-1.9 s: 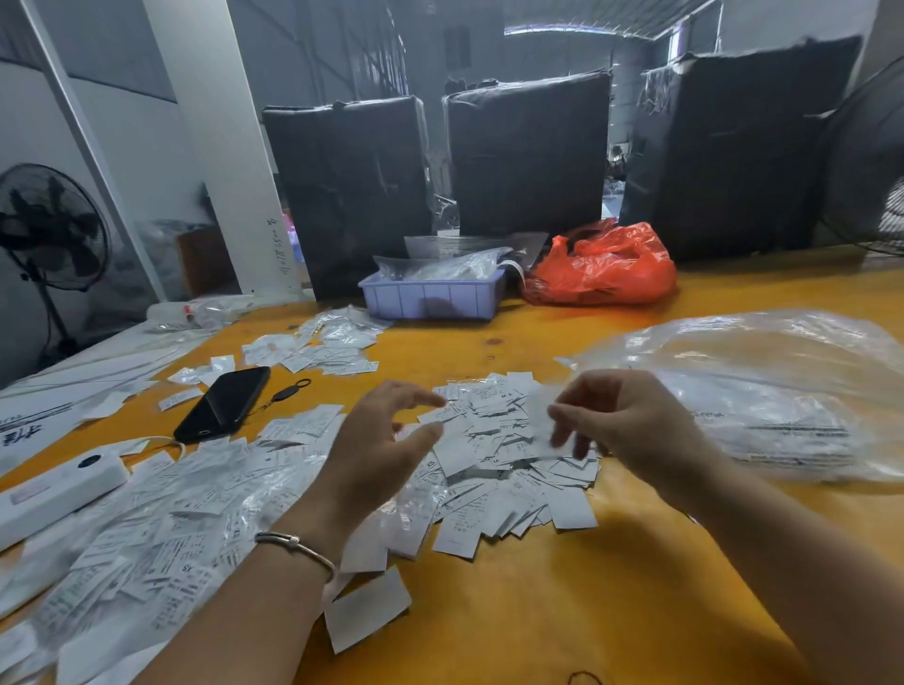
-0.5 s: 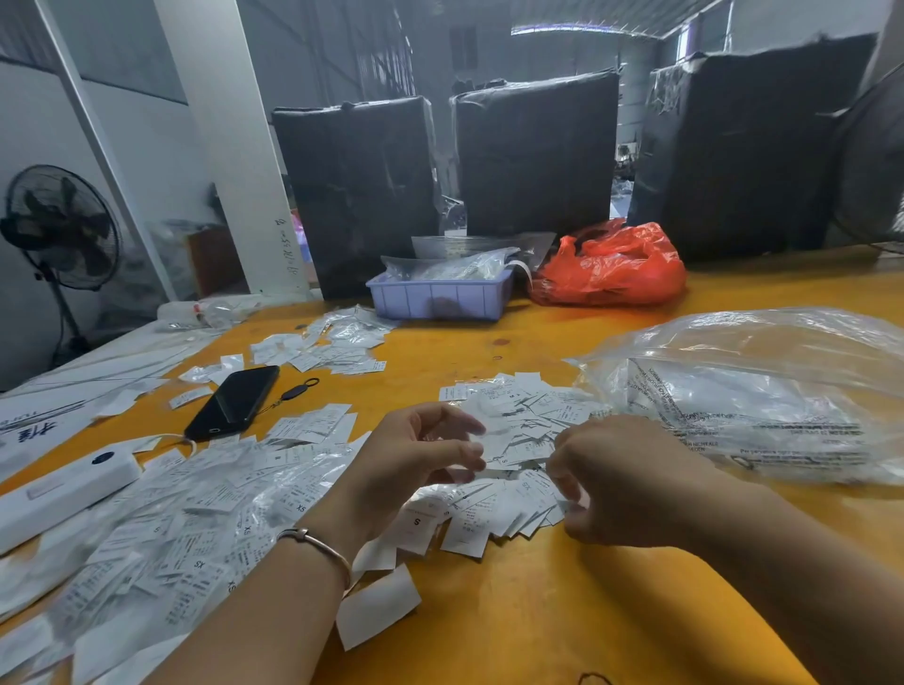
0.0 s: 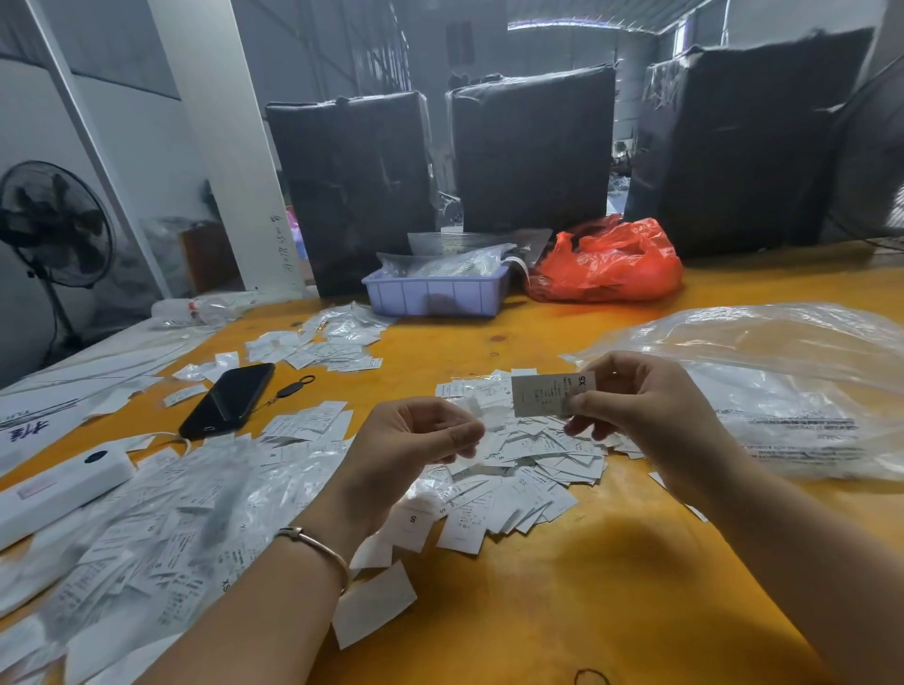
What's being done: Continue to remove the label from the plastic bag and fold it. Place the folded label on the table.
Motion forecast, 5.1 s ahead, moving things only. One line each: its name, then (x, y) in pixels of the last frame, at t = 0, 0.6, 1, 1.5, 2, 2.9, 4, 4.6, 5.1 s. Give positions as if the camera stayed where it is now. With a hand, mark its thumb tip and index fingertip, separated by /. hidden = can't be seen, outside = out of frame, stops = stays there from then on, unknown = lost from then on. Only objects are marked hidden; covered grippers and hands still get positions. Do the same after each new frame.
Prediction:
small clear plastic sleeve: (483, 419) (510, 455) (504, 454) (512, 451) (516, 452) (511, 446) (518, 456) stops
white printed garment label: (552, 393) hidden hidden hidden hidden (559, 374) (557, 374) (543, 405) (534, 417)
left hand: (486, 432)/(483, 433) (523, 488)/(516, 495) (497, 426)/(500, 437) (511, 456)/(501, 463) (522, 496)/(516, 496) (501, 443)/(492, 437) (506, 454)/(502, 447) stops
right hand: (571, 405)/(573, 390) (502, 465)/(509, 463) (513, 451)/(517, 456) (522, 428)/(518, 448) (514, 438)/(517, 446) (564, 389)/(572, 356) (558, 377)/(562, 367) (545, 405)/(565, 403) (546, 415)/(560, 408)

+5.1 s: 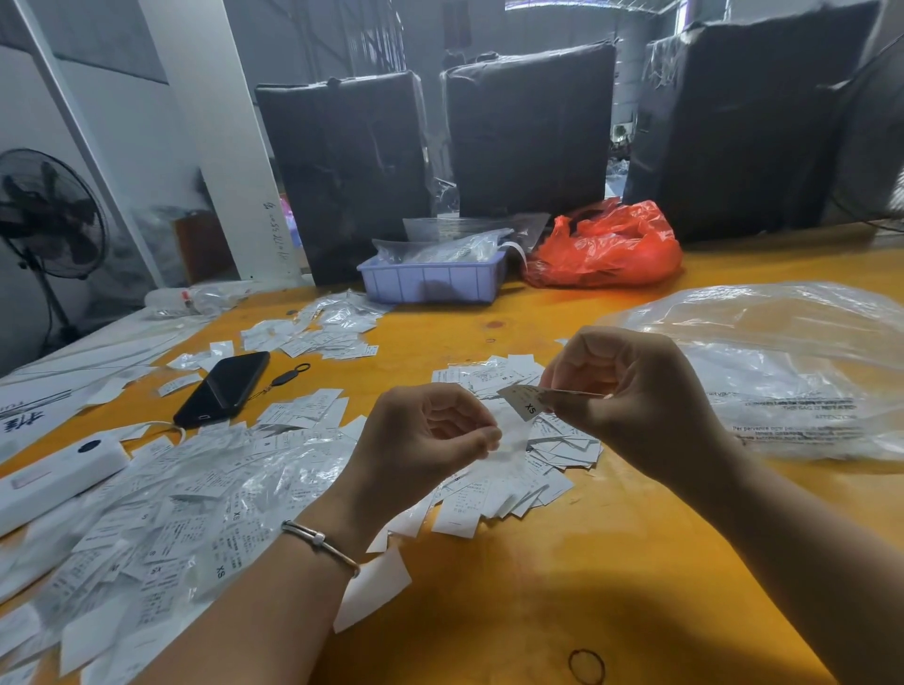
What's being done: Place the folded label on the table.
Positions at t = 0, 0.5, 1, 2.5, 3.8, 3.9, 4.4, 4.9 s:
small clear plastic sleeve: (508, 438) (510, 445) (506, 437) (470, 451) (415, 497) (415, 497) hidden hidden
white printed garment label: (528, 400) (524, 415) (529, 406) (470, 451) (412, 504) (412, 504) hidden hidden
small clear plastic sleeve: hidden hidden hidden hidden hidden hidden (543, 387) (502, 437)
left hand: (498, 435)/(494, 428) (498, 437)/(497, 429) (502, 427)/(502, 427) (490, 416)/(498, 408) (433, 412)/(449, 407) (435, 413)/(454, 410) (502, 420)/(499, 406) (498, 412)/(504, 407)
right hand: (541, 398)/(555, 391) (540, 414)/(547, 411) (536, 397)/(536, 393) (517, 437)/(513, 403) (696, 373)/(682, 384) (688, 360)/(676, 372) (557, 395)/(560, 385) (518, 464)/(518, 423)

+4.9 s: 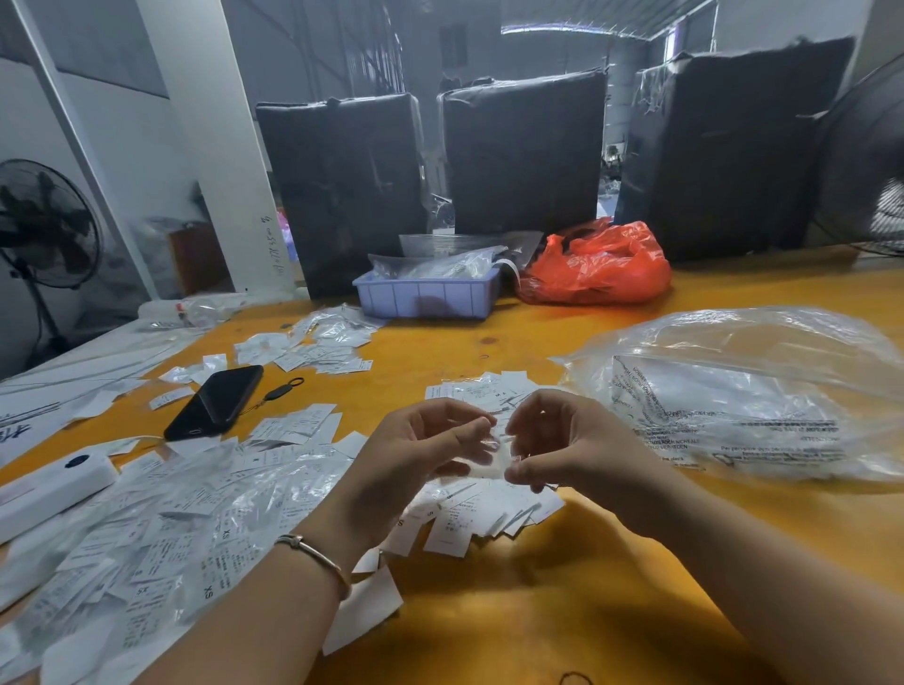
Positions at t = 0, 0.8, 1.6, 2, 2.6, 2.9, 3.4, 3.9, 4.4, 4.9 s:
small clear plastic sleeve: (494, 455) (501, 460) (434, 415) (446, 415) (471, 433) (482, 438) (484, 440) (494, 443) (494, 449) (497, 451)
white printed garment label: hidden hidden hidden (451, 465) (516, 422) (534, 382) (522, 379) (518, 383) (521, 411) (504, 435)
left hand: (490, 430)/(496, 425) (495, 456)/(496, 452) (405, 395)/(420, 394) (419, 407)/(430, 405) (449, 430)/(455, 421) (470, 430)/(467, 421) (486, 439)/(476, 420) (490, 449)/(482, 428) (486, 444)/(484, 434) (493, 459)/(498, 449)
right hand: (511, 482)/(511, 441) (504, 439)/(506, 410) (456, 483)/(432, 453) (472, 451)/(456, 436) (533, 425)/(540, 385) (545, 388)/(561, 340) (534, 380)/(543, 329) (531, 384)/(536, 340) (533, 402)/(525, 379) (522, 417)/(513, 400)

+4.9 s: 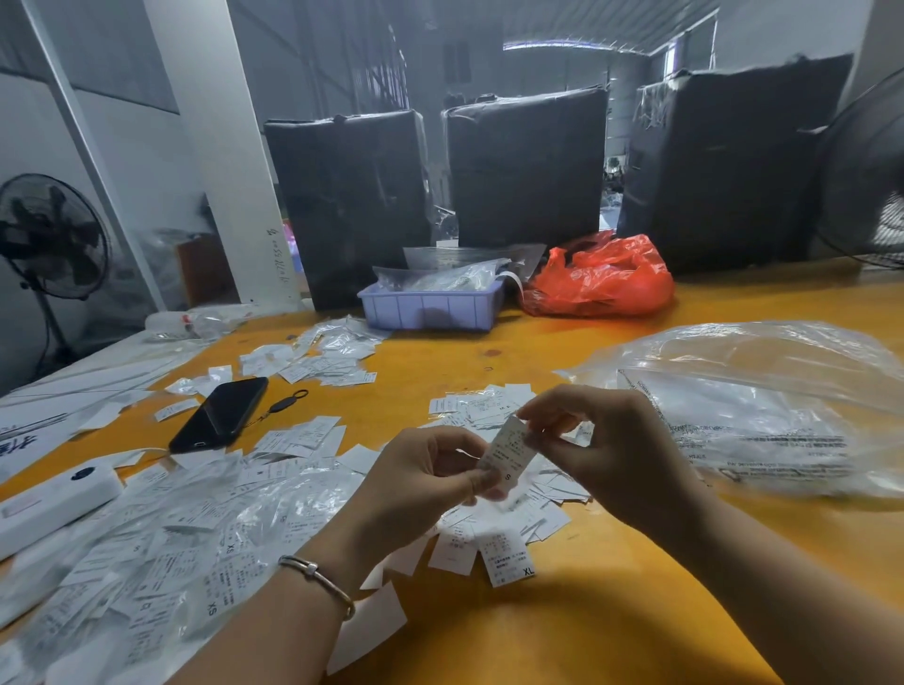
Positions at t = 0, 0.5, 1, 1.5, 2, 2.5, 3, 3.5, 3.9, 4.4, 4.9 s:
small clear plastic sleeve: (501, 466) (494, 485) (492, 490) (488, 494) (479, 478) (396, 462) hidden hidden hidden hidden hidden
white printed garment label: (508, 451) (494, 488) (492, 493) (487, 498) (477, 482) (396, 463) hidden hidden hidden hidden hidden
white XL size label: (506, 555) (506, 555) (506, 555) (506, 555) (506, 555) (506, 555) (500, 529) hidden hidden hidden (499, 466)
left hand: (497, 475)/(503, 464) (498, 478)/(504, 466) (496, 476)/(501, 473) (499, 479)/(502, 464) (482, 453)/(489, 457) (389, 426)/(412, 431) (355, 451)/(358, 466) (520, 520)/(507, 494) (529, 543)/(513, 504) (495, 499)/(499, 504) (485, 460)/(480, 465)
right hand: (527, 432)/(518, 415) (493, 457)/(485, 452) (504, 468)/(498, 458) (499, 471)/(493, 463) (517, 442)/(510, 436) (490, 576)/(462, 500) (490, 538)/(475, 485) (603, 414)/(590, 410) (678, 417)/(671, 397) (691, 411)/(675, 414) (616, 378)/(618, 388)

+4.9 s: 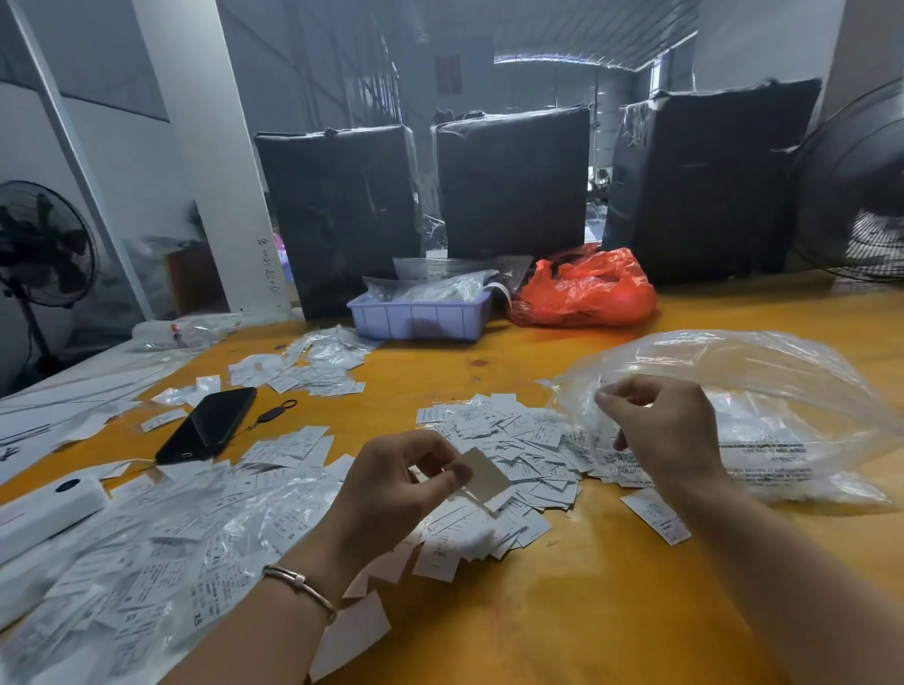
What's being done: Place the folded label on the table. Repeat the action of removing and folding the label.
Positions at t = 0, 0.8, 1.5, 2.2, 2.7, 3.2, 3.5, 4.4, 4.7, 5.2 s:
white XL size label: (482, 475) (499, 477) (490, 460) (505, 469) (499, 445) (497, 442) (496, 447) (517, 432) (512, 429) (505, 414)
small clear plastic sleeve: (590, 405) (506, 467) (489, 487) (469, 452) (484, 480) (489, 485) stops
left hand: (468, 469)/(464, 474) (484, 472)/(485, 471) (478, 468)/(479, 462) (452, 439)/(453, 430) (440, 466)/(465, 454) (479, 475)/(486, 467) (486, 477)/(484, 485) (487, 473)/(474, 478) (485, 470)/(472, 478) (493, 478)/(482, 486)
right hand: (595, 389)/(597, 398) (514, 466)/(505, 459) (493, 459)/(495, 457) (498, 462)/(493, 484) (501, 453)/(501, 464) (488, 463)/(498, 475) (488, 467)/(494, 481) (533, 429)/(519, 422) (523, 425)/(513, 408) (510, 423)/(512, 368)

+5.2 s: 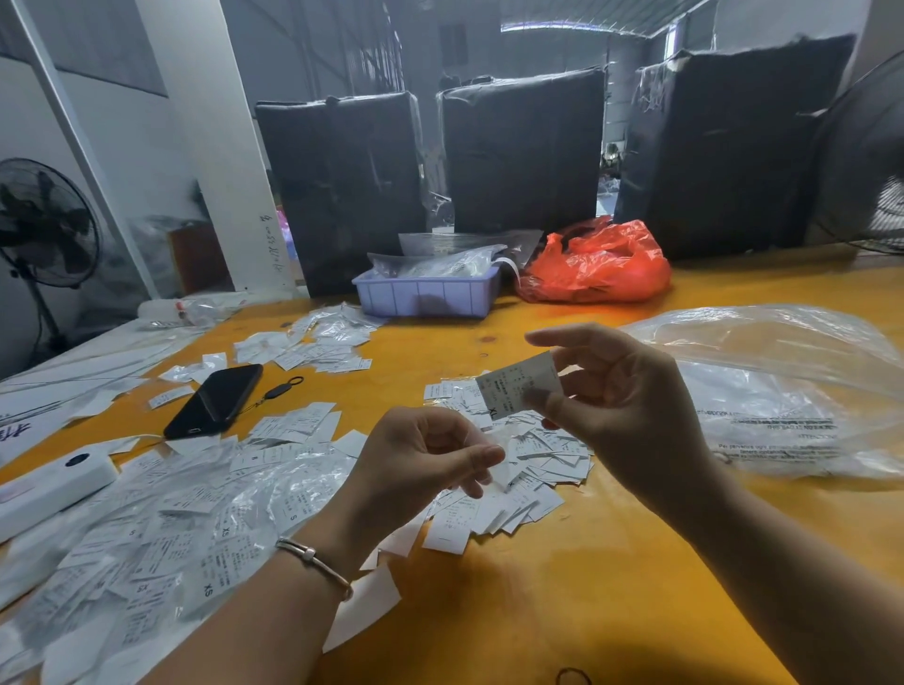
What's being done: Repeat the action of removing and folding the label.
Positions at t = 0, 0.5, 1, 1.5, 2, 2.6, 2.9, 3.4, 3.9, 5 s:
white XL size label: (518, 386) (528, 387) (524, 404) (512, 436) (502, 446) (481, 473) (483, 471) (496, 478) (485, 476) hidden
small clear plastic sleeve: (506, 463) (507, 459) (501, 455) (505, 459) (499, 455) (481, 470) (483, 466) (496, 472) (485, 470) hidden
left hand: (505, 452)/(494, 460) (505, 452)/(499, 462) (507, 454)/(501, 467) (513, 468)/(513, 474) (497, 455)/(503, 460) (485, 445)/(483, 457) (495, 447)/(487, 459) (497, 444)/(493, 438) (481, 437)/(483, 435) (336, 428)/(348, 438)
right hand: (524, 395)/(526, 338) (533, 387)/(531, 338) (527, 403)/(516, 372) (529, 423)/(505, 408) (519, 419)/(506, 409) (491, 455)/(473, 433) (507, 439)/(506, 439) (508, 440)/(508, 441) (509, 442)/(512, 434) (658, 405)/(682, 389)

